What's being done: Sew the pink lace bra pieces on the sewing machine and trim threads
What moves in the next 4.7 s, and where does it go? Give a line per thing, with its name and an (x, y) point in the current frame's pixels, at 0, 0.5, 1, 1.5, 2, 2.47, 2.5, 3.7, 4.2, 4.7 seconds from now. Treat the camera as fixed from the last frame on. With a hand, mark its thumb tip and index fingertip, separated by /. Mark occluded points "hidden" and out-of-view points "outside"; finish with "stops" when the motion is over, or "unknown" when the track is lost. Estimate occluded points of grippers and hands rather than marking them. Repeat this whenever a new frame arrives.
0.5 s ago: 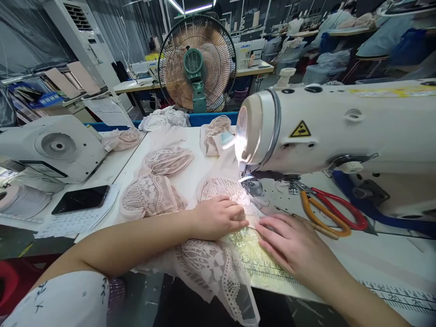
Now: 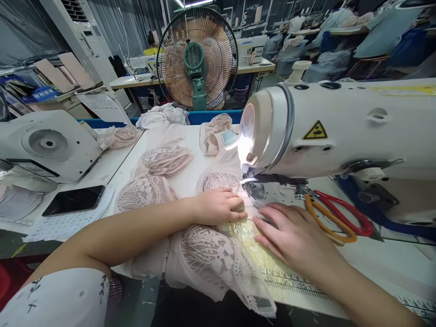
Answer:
pink lace bra: (213, 227) (214, 211) (212, 200) (215, 199) (215, 200) (219, 204) (219, 203) (223, 203) (223, 203) (224, 197)
left hand: (238, 216)/(246, 215) (233, 198)/(241, 199) (231, 188)/(239, 188) (238, 203)/(236, 205) (228, 188)/(224, 186) (224, 206)/(231, 198) (223, 207)/(232, 198) (246, 211)/(241, 199) (247, 208)/(242, 195) (241, 218)/(240, 207)
right hand: (259, 229)/(257, 223) (252, 214)/(252, 205) (258, 215)/(254, 204) (271, 226)/(254, 224) (238, 233)/(233, 209) (259, 233)/(244, 217) (260, 232)/(245, 216) (265, 226)/(248, 215) (264, 224)/(247, 214) (263, 221)/(248, 214)

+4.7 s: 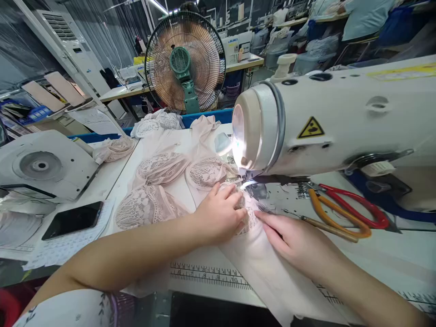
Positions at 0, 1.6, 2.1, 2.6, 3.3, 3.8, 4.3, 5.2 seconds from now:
pink lace bra: (225, 202) (228, 186) (226, 176) (223, 166) (217, 154) (217, 149) (212, 145) (214, 153)
pink lace bra: (151, 187) (151, 187) (151, 187) (151, 187) (151, 187) (151, 187) (151, 187) (136, 197)
left hand: (245, 224)/(243, 211) (222, 186)/(227, 173) (264, 284)/(257, 258) (250, 265)/(245, 246) (240, 221)/(244, 217) (234, 203)/(237, 202) (225, 191)/(230, 188) (120, 196)/(117, 187)

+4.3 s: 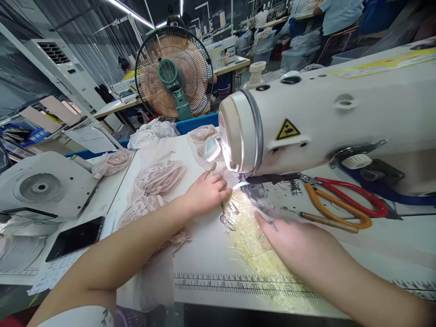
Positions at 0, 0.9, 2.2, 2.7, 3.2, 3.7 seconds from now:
pink lace bra: (151, 197) (129, 217) hidden (232, 321) outside (261, 326)
left hand: (223, 194)/(228, 191) (120, 210)/(117, 201) unknown
right hand: (294, 242)/(257, 216) (272, 250)/(264, 234) unknown

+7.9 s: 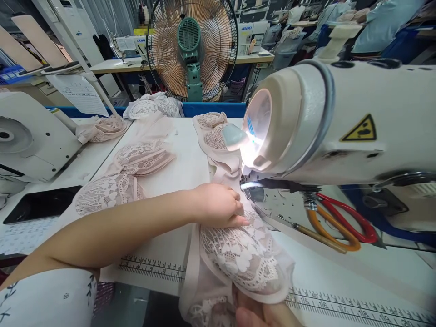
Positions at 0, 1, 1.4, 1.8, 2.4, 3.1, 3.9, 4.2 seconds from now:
pink lace bra: (228, 254) (220, 241) (214, 228) (205, 237) (205, 229) (204, 204) (198, 204) (205, 200)
left hand: (246, 225)/(233, 214) (245, 224)/(238, 193) (223, 214)/(228, 189) (230, 228)/(232, 229) (233, 224)/(242, 225) (227, 195)/(238, 202) (216, 213)/(224, 214) (237, 196)/(223, 195)
right hand: (239, 305)/(217, 262) (222, 262)/(211, 224) (217, 264)/(210, 221) (271, 244)/(255, 230) (271, 250)/(250, 233) (259, 234)/(247, 219) (262, 254)/(251, 237) (236, 256)/(231, 223)

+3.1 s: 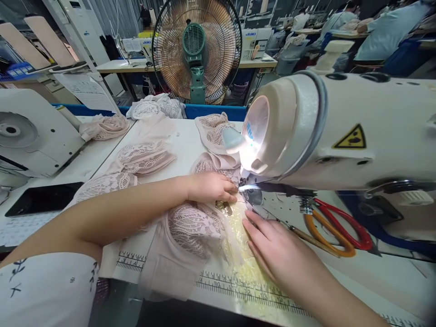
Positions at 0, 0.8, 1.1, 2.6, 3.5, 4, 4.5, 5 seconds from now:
pink lace bra: (203, 204) (197, 204) (203, 200) (216, 210) (216, 213) (217, 209) (217, 205) (222, 185)
left hand: (226, 197)/(236, 204) (214, 214)/(222, 216) (235, 198)/(222, 197) (239, 211)/(226, 204) (241, 222)/(241, 201) (241, 216)/(241, 198) (233, 246)/(233, 210) (224, 224)/(224, 188)
right hand: (256, 236)/(244, 221) (258, 256)/(247, 239) (231, 257)/(229, 225) (245, 233)/(239, 216) (246, 232)/(239, 221) (246, 226)/(241, 211) (256, 246)/(245, 234) (247, 219)/(247, 221)

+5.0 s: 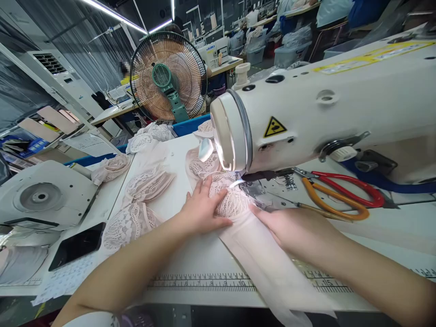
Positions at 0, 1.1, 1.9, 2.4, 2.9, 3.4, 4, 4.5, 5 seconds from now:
pink lace bra: (221, 189) (221, 181) (216, 181) (215, 173) (209, 166) (207, 162) (204, 157) (205, 168) (205, 168)
pink lace bra: (138, 203) (138, 203) (138, 203) (138, 203) (138, 203) (138, 203) (138, 203) (142, 221) (121, 236)
left hand: (233, 224)/(225, 190) (223, 198)/(221, 178) (253, 268)/(259, 256) (253, 269)/(251, 246) (238, 227)/(243, 224) (226, 209)/(239, 208) (227, 198)/(233, 194) (141, 204)/(136, 201) (74, 198)/(86, 191)

